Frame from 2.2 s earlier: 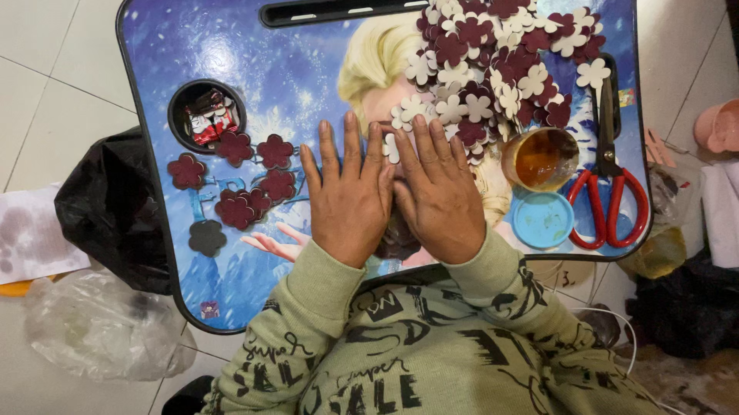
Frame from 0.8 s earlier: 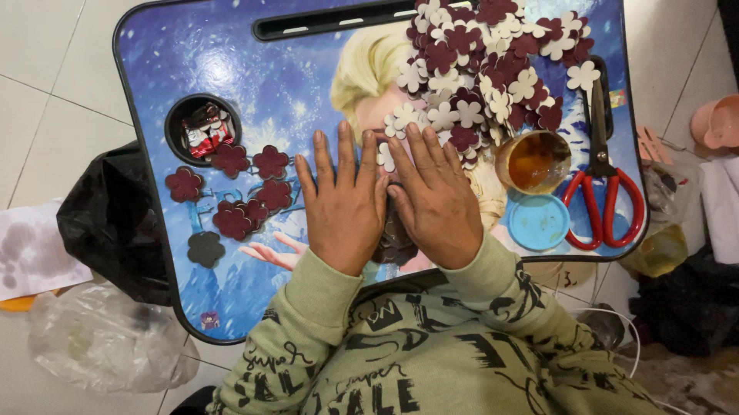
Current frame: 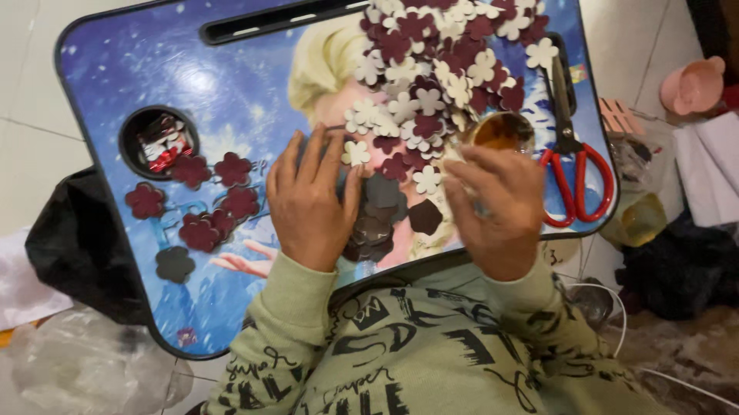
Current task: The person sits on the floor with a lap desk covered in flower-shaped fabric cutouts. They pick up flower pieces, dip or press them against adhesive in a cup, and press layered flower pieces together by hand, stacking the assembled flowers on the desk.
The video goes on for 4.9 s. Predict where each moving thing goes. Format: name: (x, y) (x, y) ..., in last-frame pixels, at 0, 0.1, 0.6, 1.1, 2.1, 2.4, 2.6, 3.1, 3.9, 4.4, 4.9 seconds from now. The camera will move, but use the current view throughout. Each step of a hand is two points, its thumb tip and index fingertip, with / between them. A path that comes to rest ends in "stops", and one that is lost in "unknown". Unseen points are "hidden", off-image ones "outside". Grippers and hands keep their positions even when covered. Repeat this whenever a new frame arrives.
small maroon and white flower cutout: (356, 152) (356, 152) (356, 162) (364, 173) (427, 218) (426, 222) (422, 224) (421, 225) (495, 197) (439, 216) (423, 223)
left hand: (357, 168)/(338, 133) (360, 167)/(336, 133) (359, 168)/(350, 156) (358, 180)/(356, 163) (410, 226)/(401, 174) (407, 226)/(400, 176) (403, 224)/(393, 172) (402, 223)/(393, 176) (400, 210)/(389, 206) (389, 204)/(379, 197) (397, 214)/(382, 211)
right hand: (447, 178)/(453, 162) (484, 175)/(495, 157) (476, 175)/(505, 147) (477, 178)/(502, 155) (450, 236)/(431, 221) (448, 239)/(430, 221) (449, 236)/(431, 220) (465, 232)/(448, 220) (516, 203)/(545, 178) (458, 219)/(473, 189) (440, 226)/(446, 191)

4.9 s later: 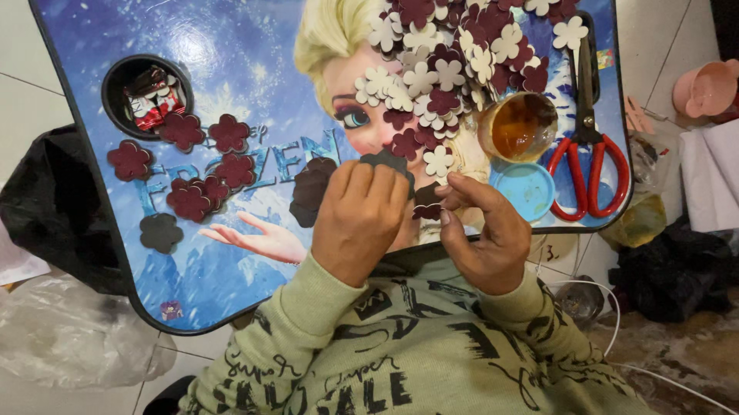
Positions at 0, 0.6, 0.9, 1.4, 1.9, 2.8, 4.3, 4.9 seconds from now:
small maroon and white flower cutout: (428, 206) (422, 222) (413, 216) (423, 198) (408, 221) (402, 218) stops
dark brown flower cutout: hidden (391, 189) (400, 218) (404, 204) (403, 214) (401, 214) stops
left hand: (403, 195)/(389, 190) (368, 181)/(381, 182) (366, 192)/(392, 184) (391, 217)/(397, 191) (379, 217)/(394, 186) (397, 234)/(381, 172) (390, 225)/(372, 169) (391, 229)/(370, 168)
right hand: (448, 211)/(458, 173) (441, 220)/(451, 174) (432, 212)/(434, 167) (442, 195)/(448, 154) (429, 219)/(427, 164) (424, 218)/(422, 165) (421, 223)/(425, 170) (416, 226)/(420, 169)

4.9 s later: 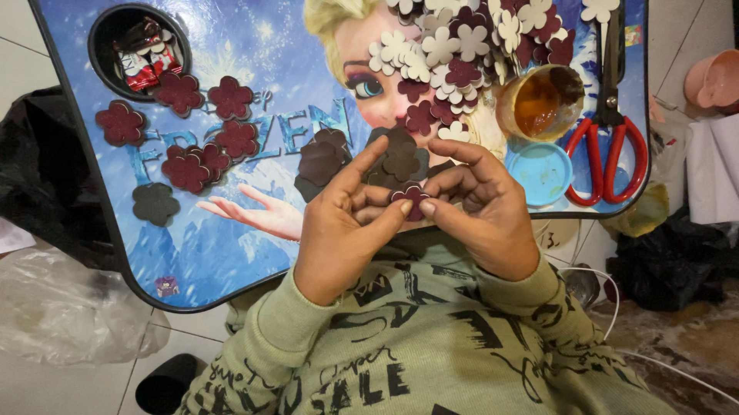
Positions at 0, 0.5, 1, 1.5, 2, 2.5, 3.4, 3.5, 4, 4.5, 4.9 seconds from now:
small maroon and white flower cutout: (411, 203) (415, 201) (410, 203) (382, 204) (290, 164) (191, 121) stops
dark brown flower cutout: (411, 199) (414, 199) (410, 201) (382, 207) (290, 166) (191, 122) stops
small maroon and white flower cutout: (420, 116) (420, 116) (420, 116) (420, 116) (420, 116) (420, 116) (415, 126) (417, 132) (417, 159) (405, 162) (406, 163)
left hand: (401, 208)/(380, 143) (380, 187)/(378, 138) (405, 213)/(378, 138) (374, 226)/(348, 152) (195, 123)/(149, 83) (387, 142)/(384, 118) (411, 132)/(408, 118) (413, 140)/(414, 121) (405, 159)/(395, 103) (387, 165)/(363, 100) (393, 180)/(341, 100)
right hand: (428, 206)/(434, 145) (433, 201)/(441, 140) (431, 204)/(433, 143) (398, 200)/(411, 129) (433, 175)/(450, 110) (531, 139)/(537, 118) (504, 137)/(544, 113) (498, 137)/(535, 111) (503, 152)/(542, 144) (500, 194)/(496, 172) (457, 202)/(442, 187)

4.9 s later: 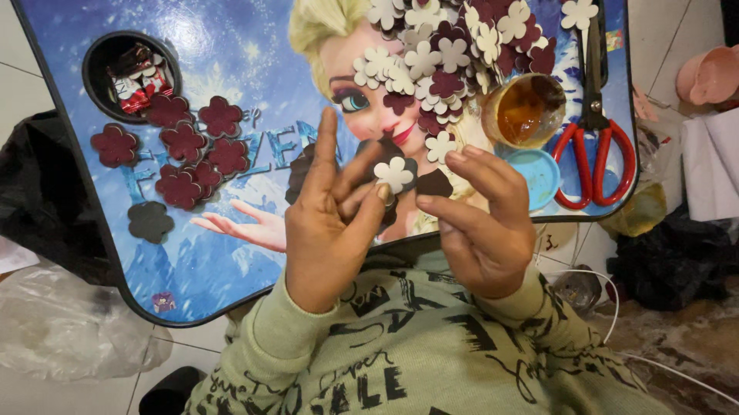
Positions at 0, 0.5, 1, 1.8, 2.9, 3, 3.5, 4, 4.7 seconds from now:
small maroon and white flower cutout: (394, 174) (404, 185) (398, 189) (440, 207) (421, 213) (414, 218) (416, 212) (399, 245) (390, 239)
left hand: (381, 192)/(328, 116) (385, 202)/(341, 124) (382, 199)/(334, 121) (369, 198)/(357, 157) (371, 218)/(365, 192) (382, 219)/(374, 190) (373, 211)/(359, 201) (368, 215)/(367, 203) (370, 208)/(364, 203)
right hand: (445, 211)/(428, 197) (428, 210)/(406, 191) (434, 204)/(412, 185) (461, 206)/(490, 167) (435, 208)/(436, 154) (427, 215)/(424, 163) (429, 206)/(426, 145) (416, 247)/(401, 202) (404, 237)/(385, 199)

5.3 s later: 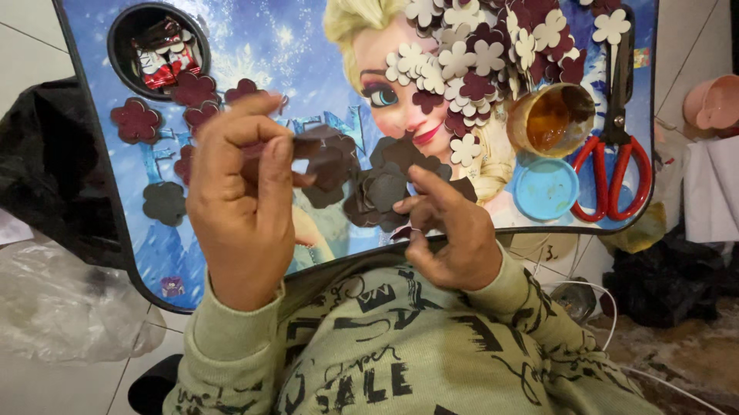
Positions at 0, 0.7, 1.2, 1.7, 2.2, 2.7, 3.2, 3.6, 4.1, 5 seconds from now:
small maroon and white flower cutout: (403, 231) (418, 215) (406, 222) (408, 217) (407, 212) (404, 209) (405, 191) (409, 193) (410, 195) (411, 203)
dark brown flower cutout: (305, 148) (400, 204) (405, 208) (406, 211) (406, 206) (403, 204) (405, 188) (409, 190) (410, 192) (411, 201)
left hand: (287, 148)/(285, 146) (383, 211)/(359, 144) (385, 212)/(368, 147) (382, 211)/(371, 153) (402, 213)/(375, 149) (397, 207)/(375, 150) (398, 201)/(377, 147) (403, 204)/(377, 146) (412, 205)/(387, 140) (400, 206)/(357, 142)
right hand: (415, 234)/(420, 166) (440, 216)/(457, 146) (426, 219)/(438, 153) (424, 214)/(438, 148) (424, 212)/(437, 149) (429, 214)/(437, 158) (431, 196)/(439, 142) (446, 182)/(446, 139) (423, 190)/(435, 138) (454, 181)/(460, 131)

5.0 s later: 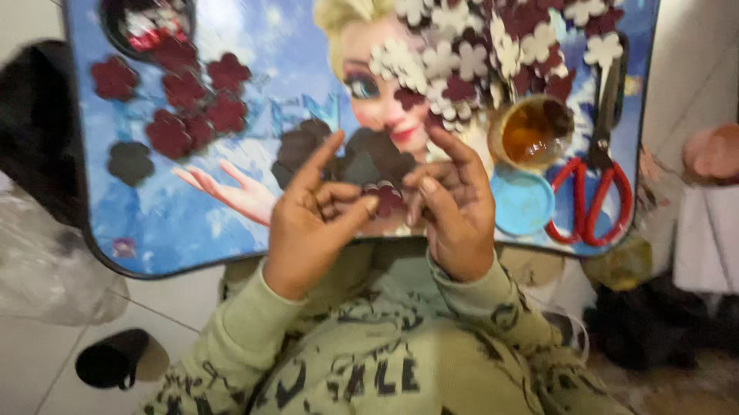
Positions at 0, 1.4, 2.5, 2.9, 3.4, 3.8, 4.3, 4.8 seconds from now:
small maroon and white flower cutout: (382, 199) (385, 201) (382, 205) (386, 219) (339, 196) (297, 176) (237, 148) (237, 148)
dark brown flower cutout: (382, 197) (386, 199) (382, 202) (385, 219) (338, 197) (296, 177) (237, 149) (237, 149)
left hand: (370, 201)/(336, 132) (371, 209)/(338, 133) (372, 215)/(349, 136) (379, 238)/(360, 146) (320, 196)/(305, 146) (244, 142)/(216, 90) (441, 170)/(464, 138) (439, 166)/(442, 152)
right hand: (426, 182)/(439, 133) (394, 193)/(426, 138) (412, 207)/(448, 143) (400, 211)/(429, 139) (495, 193)/(485, 136) (666, 201)/(620, 159) (485, 166)/(524, 143) (499, 183)/(534, 154)

